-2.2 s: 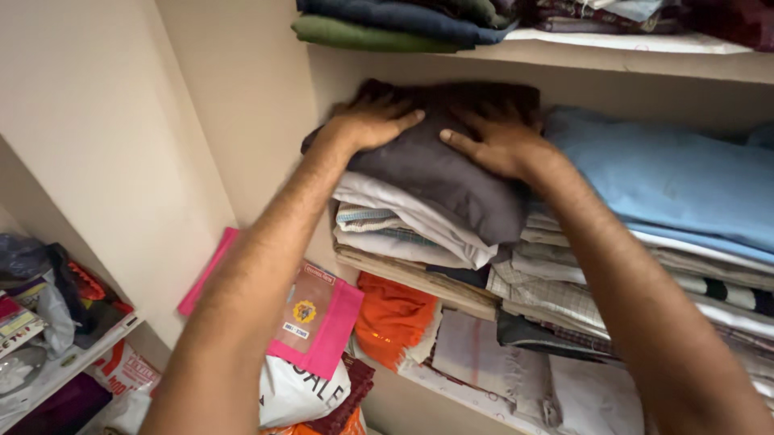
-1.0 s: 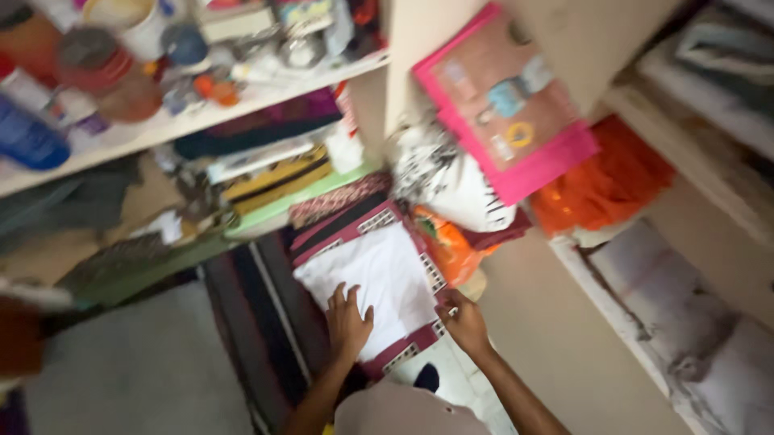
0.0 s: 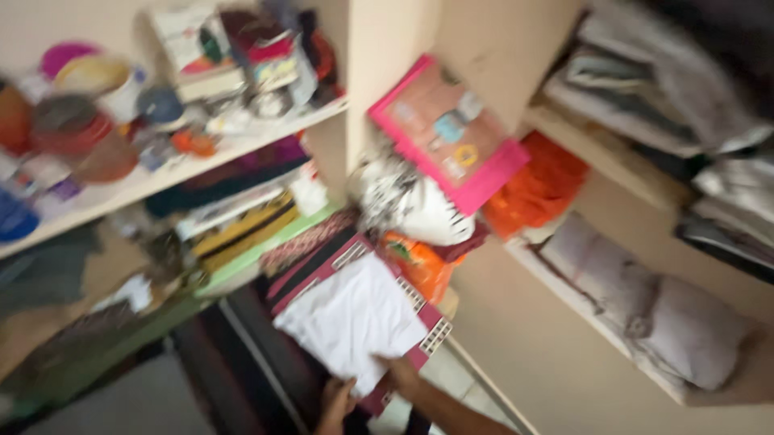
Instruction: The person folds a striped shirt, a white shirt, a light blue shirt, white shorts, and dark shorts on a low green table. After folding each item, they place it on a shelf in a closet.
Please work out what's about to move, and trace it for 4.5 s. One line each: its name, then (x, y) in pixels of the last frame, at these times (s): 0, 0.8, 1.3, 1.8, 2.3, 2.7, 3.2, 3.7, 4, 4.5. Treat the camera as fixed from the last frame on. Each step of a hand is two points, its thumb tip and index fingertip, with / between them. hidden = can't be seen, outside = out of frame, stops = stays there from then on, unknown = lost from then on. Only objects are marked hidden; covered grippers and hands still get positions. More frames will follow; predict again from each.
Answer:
folded white shorts: (353, 320) (376, 328) (388, 335) (398, 341) (401, 343) (411, 340) (436, 327) (473, 309) (501, 303) (579, 273)
left hand: (359, 370)/(351, 374) (345, 366)/(328, 360) (337, 367)/(314, 365) (351, 335)/(335, 317) (369, 325)/(353, 315) (378, 325)/(365, 315) (397, 311)/(385, 303) (421, 288)/(407, 281) (436, 277)/(424, 272) (488, 241)/(474, 233)
right hand: (373, 350)/(375, 349) (411, 343)/(417, 333) (425, 347)/(430, 335) (434, 363)/(438, 361) (439, 355)/(443, 354) (447, 348)/(452, 341) (477, 334)/(483, 328) (525, 320)/(529, 311) (566, 317)/(568, 302) (652, 300)/(651, 285)

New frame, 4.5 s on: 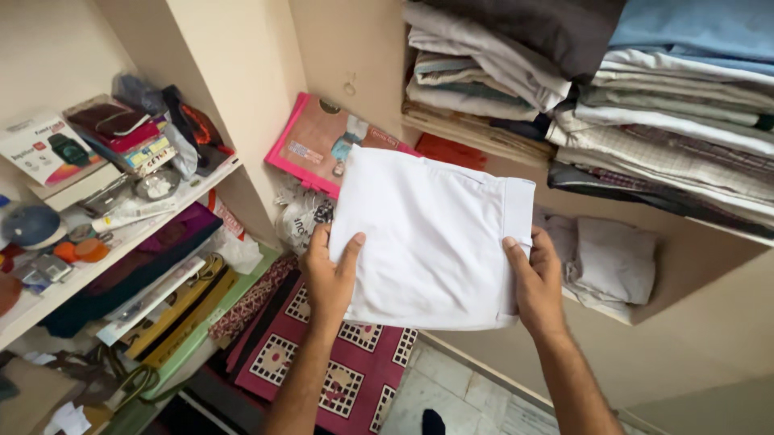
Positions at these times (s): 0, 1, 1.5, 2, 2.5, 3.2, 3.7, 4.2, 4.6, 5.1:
folded white shorts: (432, 239) (508, 112) (522, 39) (496, 42) (497, 27) (486, 28) (485, 20) (473, 27) (493, 23) (504, 29)
left hand: (360, 236)/(349, 233) (440, 54)/(418, 44) outside outside outside outside outside outside outside (529, 150)/(529, 117)
right hand: (508, 241)/(507, 229) (646, 91)/(644, 78) outside outside outside outside outside outside outside (531, 142)/(552, 98)

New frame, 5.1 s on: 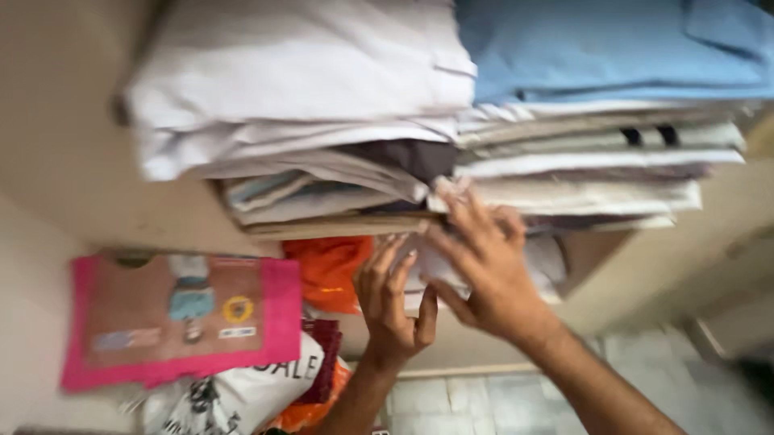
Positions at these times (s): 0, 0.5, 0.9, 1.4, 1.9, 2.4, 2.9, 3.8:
left hand: (428, 285)/(408, 252) (521, 397)/(524, 369) outside outside outside outside outside outside
right hand: (426, 279)/(425, 224) (554, 418)/(557, 389) outside outside outside outside outside outside

